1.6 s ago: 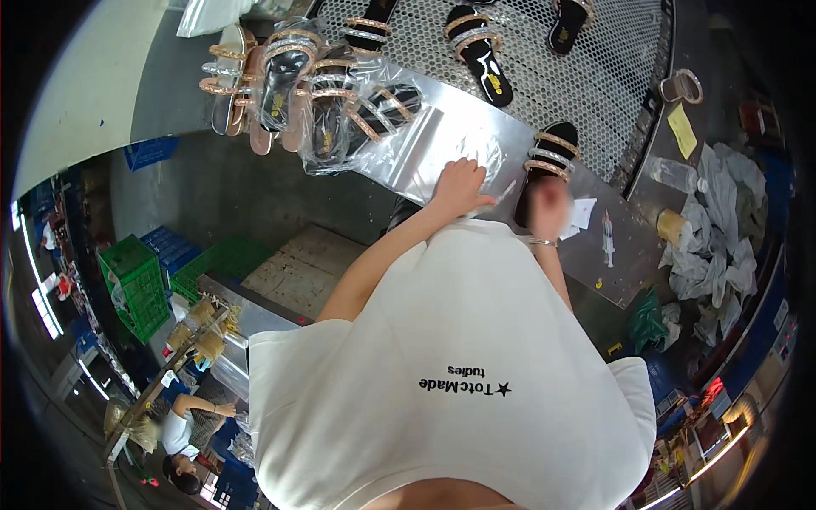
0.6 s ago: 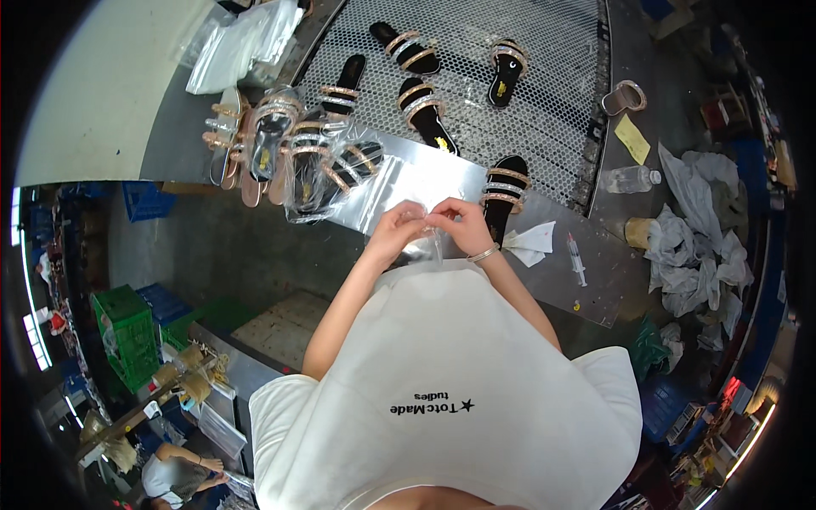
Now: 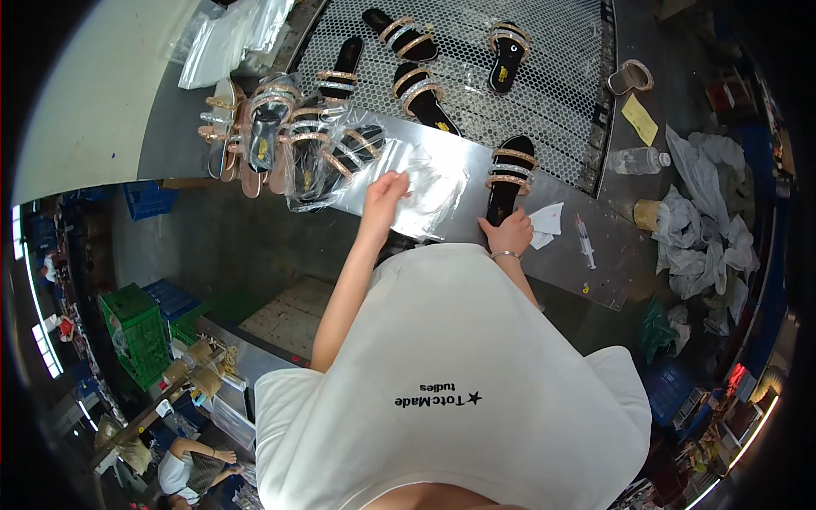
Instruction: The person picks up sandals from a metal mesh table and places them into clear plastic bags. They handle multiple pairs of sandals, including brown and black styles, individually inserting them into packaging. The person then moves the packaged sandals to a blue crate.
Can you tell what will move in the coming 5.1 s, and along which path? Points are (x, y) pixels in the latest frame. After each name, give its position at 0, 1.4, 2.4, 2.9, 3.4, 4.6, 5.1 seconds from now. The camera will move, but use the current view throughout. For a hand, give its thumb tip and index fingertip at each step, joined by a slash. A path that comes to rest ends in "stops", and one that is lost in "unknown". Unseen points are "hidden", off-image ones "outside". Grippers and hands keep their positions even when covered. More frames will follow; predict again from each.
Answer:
black sandal with glitter straps: (509, 178) (396, 117) (262, 330) (227, 414) hidden hidden hidden
black sandal with glitter straps: (506, 57) (500, 64) (302, 210) (244, 424) hidden hidden hidden
clear plastic bag: (418, 189) (396, 116) (333, 212) (224, 410) hidden hidden hidden
clear plastic bag: hidden hidden (396, 179) (396, 179) (421, 184) (377, 172) (389, 171)
left hand: (402, 176)/(407, 185) (405, 133)/(379, 115) (307, 232)/(306, 224) (346, 230)/(344, 221) (436, 194)/(431, 191) (355, 179)/(357, 174) (372, 167)/(375, 159)
right hand: (490, 215)/(517, 212) (478, 112)/(496, 102) (385, 221)/(379, 197) (456, 210)/(457, 203) (478, 207)/(478, 203) (422, 182)/(425, 179) (431, 116)/(453, 115)

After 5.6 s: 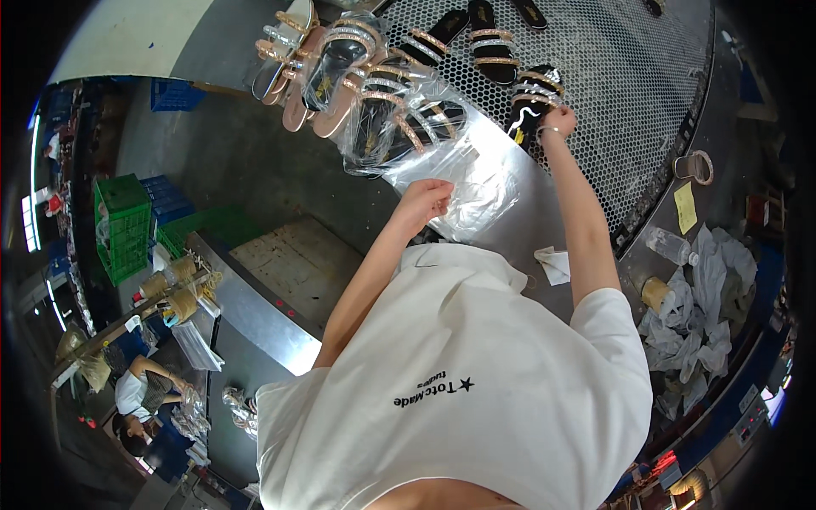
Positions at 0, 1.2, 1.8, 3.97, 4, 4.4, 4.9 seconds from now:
black sandal with glitter straps: (533, 102) (505, 224) (502, 165) (585, 205) (607, 209) (521, 210) (538, 139)
clear plastic bag: (453, 178) (456, 186) (489, 158) (471, 105) (462, 115) (462, 142) (535, 129)
left hand: (448, 185)/(451, 187) (491, 201)/(492, 198) (534, 200)/(537, 195) (488, 82)/(489, 101) (493, 100)/(493, 118) (494, 151)/(497, 163) (522, 198)/(522, 202)
right hand: (557, 107)/(557, 106) (517, 231)/(522, 211) (537, 224)/(545, 206) (579, 261)/(592, 245) (590, 261)/(609, 245) (549, 255)/(554, 232) (541, 182)/(548, 173)

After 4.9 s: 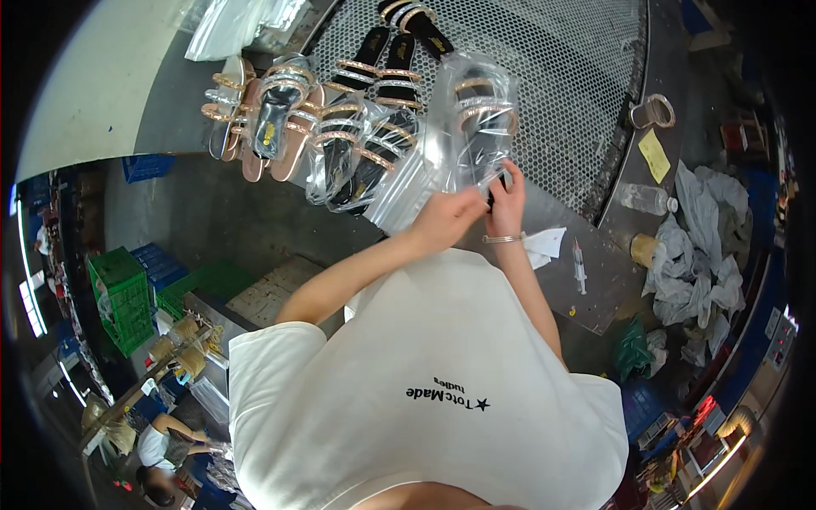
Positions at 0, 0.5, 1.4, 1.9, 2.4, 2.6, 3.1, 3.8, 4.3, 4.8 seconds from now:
black sandal with glitter straps: (483, 130) (307, 140) (343, 179) (365, 204) (248, 260) (213, 454) (258, 427) (258, 427) hidden hidden
black sandal with glitter straps: (398, 74) (398, 74) (399, 104) (306, 139) (257, 208) (174, 435) (260, 427) (260, 427) (260, 427) hidden
black sandal with glitter straps: (360, 61) (360, 61) (360, 61) (360, 61) (360, 61) (360, 61) (360, 61) (360, 61) (409, 64) (475, 198)
clear plastic bag: (477, 121) (293, 134) (371, 90) (364, 205) (261, 261) (219, 456) (260, 427) (260, 427) hidden hidden
clear plastic bag: hidden hidden hidden hidden hidden (201, 331) (282, 279) (310, 213) (410, 178) (429, 211)
left hand: (469, 194)/(472, 198) (294, 168)/(302, 160) (397, 164)/(390, 136) (278, 210)/(298, 182) (201, 323)/(202, 294) (216, 439)/(186, 414) (288, 216)/(261, 190) (278, 219)/(287, 233) (376, 174)/(390, 170) (436, 172)/(443, 170)
right hand: (491, 172)/(498, 161) (395, 110)/(392, 84) (401, 142)/(410, 144) (338, 213)/(328, 200) (385, 183)/(383, 174) (412, 176)/(410, 171) (356, 207)/(350, 181) (393, 84)/(379, 70) (454, 78)/(448, 55) (507, 222)/(503, 190)

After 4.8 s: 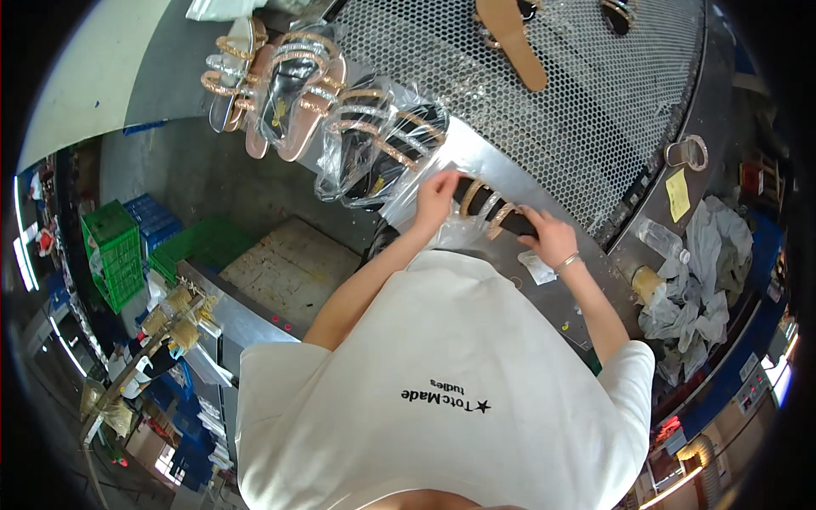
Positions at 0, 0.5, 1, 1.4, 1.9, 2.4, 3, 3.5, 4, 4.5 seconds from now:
black sandal with glitter straps: (495, 208) (502, 140) (402, 151) (379, 147) (346, 175) (312, 215) (223, 474) hidden hidden hidden
black sandal with tan sole: (510, 38) (510, 38) (501, 33) (452, 115) (389, 165) (277, 260) (227, 502) hidden hidden hidden
black sandal in clear bag: (353, 134) (353, 134) (353, 134) (353, 134) (353, 134) (353, 134) (353, 134) (353, 134) (357, 123) (324, 96)
black sandal in clear bag: (402, 149) (402, 149) (402, 149) (402, 149) (402, 149) (402, 149) (402, 149) (402, 149) (410, 128) (401, 105)
clear plastic bag: (446, 217) (500, 141) (391, 144) (376, 154) (343, 176) (312, 220) (223, 473) hidden hidden hidden
clear plastic bag: hidden hidden hidden hidden hidden hidden (431, 205) (451, 200) (437, 201) (430, 202)
left hand: (459, 177)/(468, 175) (471, 190)/(463, 156) (389, 142)/(411, 137) (372, 155)/(388, 145) (403, 208)/(372, 183) (319, 252)/(322, 230) (221, 445)/(198, 422) (454, 202)/(456, 191) (410, 159)/(383, 116) (357, 112)/(354, 101)
right hand: (523, 239)/(525, 206) (494, 192)/(501, 173) (498, 79)/(513, 58) (468, 187)/(438, 156) (427, 224)/(416, 212) (362, 270)/(342, 249) (445, 250)/(440, 236) (505, 236)/(507, 227) (458, 184)/(461, 168) (441, 176)/(439, 158)

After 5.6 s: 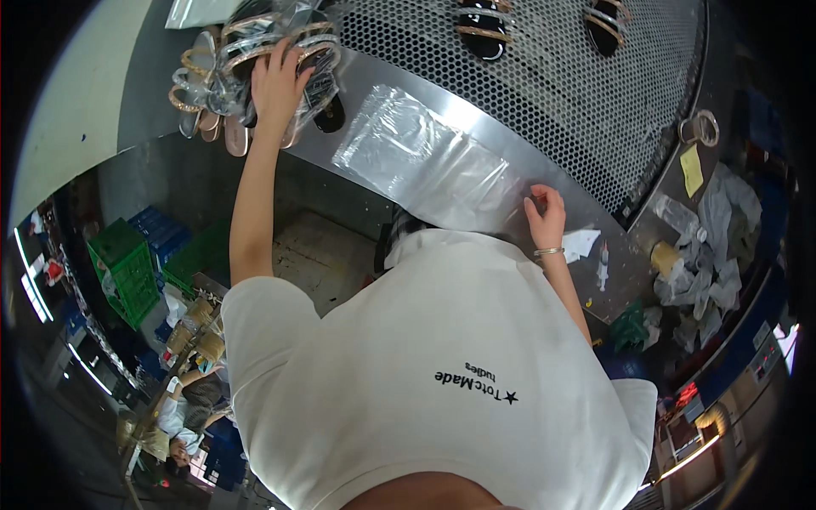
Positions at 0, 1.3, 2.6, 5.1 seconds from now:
black sandal in clear bag: (319, 70) (323, 52) stops
clear plastic bag: (472, 185) (475, 183) (380, 117) (330, 172)
left hand: (305, 69)/(298, 48) (498, 190)/(486, 173) (398, 112)/(392, 122) (344, 131)/(340, 143)
right hand: (526, 201)/(532, 191) (523, 181)/(521, 179) (504, 183)/(518, 178) (470, 265)/(474, 250)

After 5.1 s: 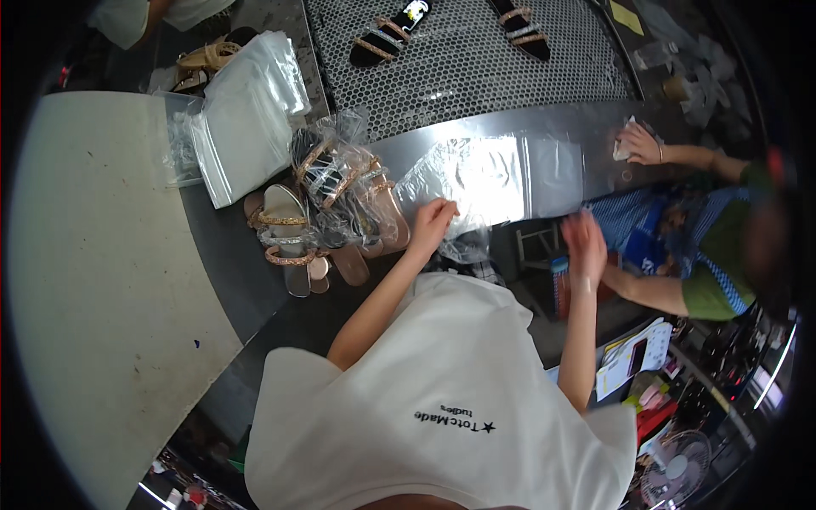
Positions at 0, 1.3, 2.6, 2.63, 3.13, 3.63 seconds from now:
black sandal in clear bag: (319, 166) (349, 156) hidden hidden hidden hidden
black sandal in clear bag: (354, 178) (444, 158) hidden hidden hidden hidden
clear plastic bag: (462, 242) (448, 274) (469, 143) (477, 143) hidden hidden
clear plastic bag: hidden hidden (441, 274) (441, 274) (441, 274) (452, 292)
left hand: (451, 204)/(454, 216) (445, 256)/(448, 257) (462, 121)/(463, 118) (470, 134)/(470, 128) (429, 115)/(435, 89) (434, 146)/(436, 132)
right hand: (594, 228)/(587, 218) (380, 174)/(368, 147) (425, 303)/(434, 305) (421, 299)/(432, 301) (422, 273)/(436, 272) (451, 290)/(456, 292)

